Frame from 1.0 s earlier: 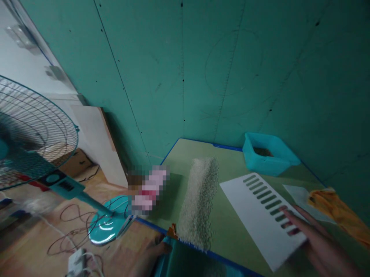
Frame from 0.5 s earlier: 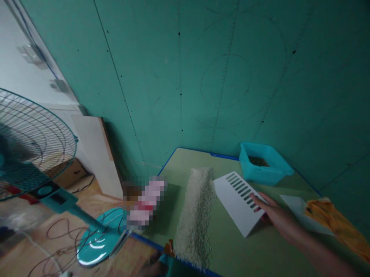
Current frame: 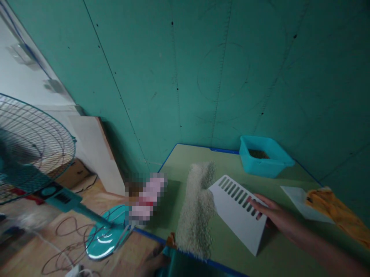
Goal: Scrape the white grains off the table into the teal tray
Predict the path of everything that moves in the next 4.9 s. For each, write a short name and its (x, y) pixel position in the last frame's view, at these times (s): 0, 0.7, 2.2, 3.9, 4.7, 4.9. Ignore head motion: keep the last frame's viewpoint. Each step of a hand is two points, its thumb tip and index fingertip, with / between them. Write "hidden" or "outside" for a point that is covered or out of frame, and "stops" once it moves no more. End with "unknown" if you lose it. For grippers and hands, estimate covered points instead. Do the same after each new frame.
white slotted scraper: (240, 209) (242, 230) (273, 246) (258, 267) (197, 213) (198, 218)
teal plastic tray: (188, 267) outside outside outside stops
pile of white grains: (197, 209) (197, 210) (194, 206) (194, 206) (192, 199) (192, 200)
left hand: (168, 260)/(172, 245) (169, 259)/(174, 237) (171, 258)/(177, 235) (170, 255)/(174, 238) stops
right hand: (247, 198)/(245, 199) (248, 215)/(243, 215) (290, 250)/(288, 246) (280, 272)/(271, 262) (210, 212)/(211, 215) (211, 214)/(213, 220)

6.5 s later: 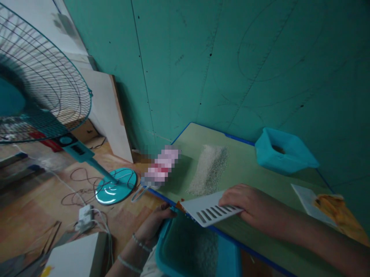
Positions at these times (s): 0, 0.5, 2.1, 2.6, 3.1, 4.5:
white slotted scraper: (210, 209) (214, 209) (216, 210) (225, 210) (232, 207) (259, 190)
left hand: (178, 215)/(184, 202) (178, 213)/(185, 201) (177, 203)/(181, 202) (177, 202)/(181, 201) unknown
right hand: (238, 209)/(216, 207) (244, 215)/(219, 212) (248, 209)/(222, 210) (258, 207)/(234, 208) (262, 204)/(240, 205) (275, 183)/(260, 187)

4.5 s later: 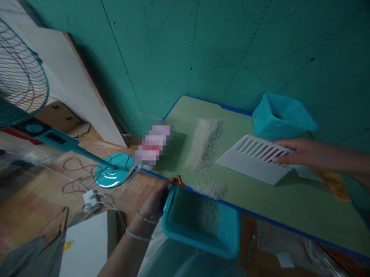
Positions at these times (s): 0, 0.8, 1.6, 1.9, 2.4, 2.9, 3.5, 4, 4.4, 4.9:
white slotted scraper: (257, 158) (243, 176) (233, 180) (230, 181) (234, 166) (224, 168) (221, 172) (223, 176) (234, 159) (207, 149)
pile of white grains: (205, 145) (205, 145) (206, 144) (206, 143) (203, 139) (203, 139) (203, 139) (203, 139) (203, 139) (202, 132)
right hand: (275, 149)/(259, 155) (252, 175)/(247, 171) (242, 180)/(236, 175) (240, 183)/(232, 178) (244, 168)/(238, 166) (234, 169)/(227, 165) (231, 173)/(224, 169) (233, 176)/(228, 174) (243, 160)/(240, 160) (221, 146)/(217, 149)

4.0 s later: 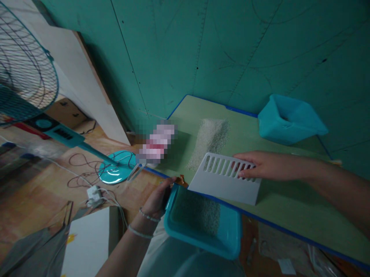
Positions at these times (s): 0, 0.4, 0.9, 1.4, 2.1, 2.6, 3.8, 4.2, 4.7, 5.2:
white slotted scraper: (227, 177) (239, 160) (211, 150) (213, 160) (216, 176) (224, 183) (220, 187) (231, 190) (265, 161) (265, 167)
pile of white grains: (209, 140) (209, 140) (208, 133) (208, 137) (208, 142) stops
right hand: (238, 178)/(232, 176) (248, 162)/(245, 162) (226, 147)/(221, 150) unknown

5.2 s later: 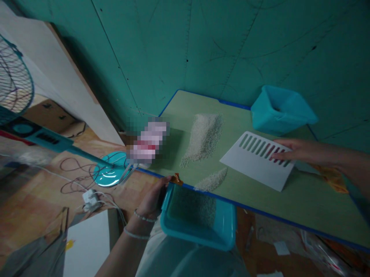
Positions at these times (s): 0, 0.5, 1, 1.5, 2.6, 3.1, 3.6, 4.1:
white slotted scraper: (259, 159) (242, 165) (233, 168) (226, 170) (221, 174) (221, 177) (220, 174) (220, 172)
right hand: (270, 156)/(265, 154) (251, 162)/(247, 159) (242, 165)/(240, 164) (234, 168)/(231, 166) (230, 172)/(227, 172) (232, 175)/(238, 179) unknown

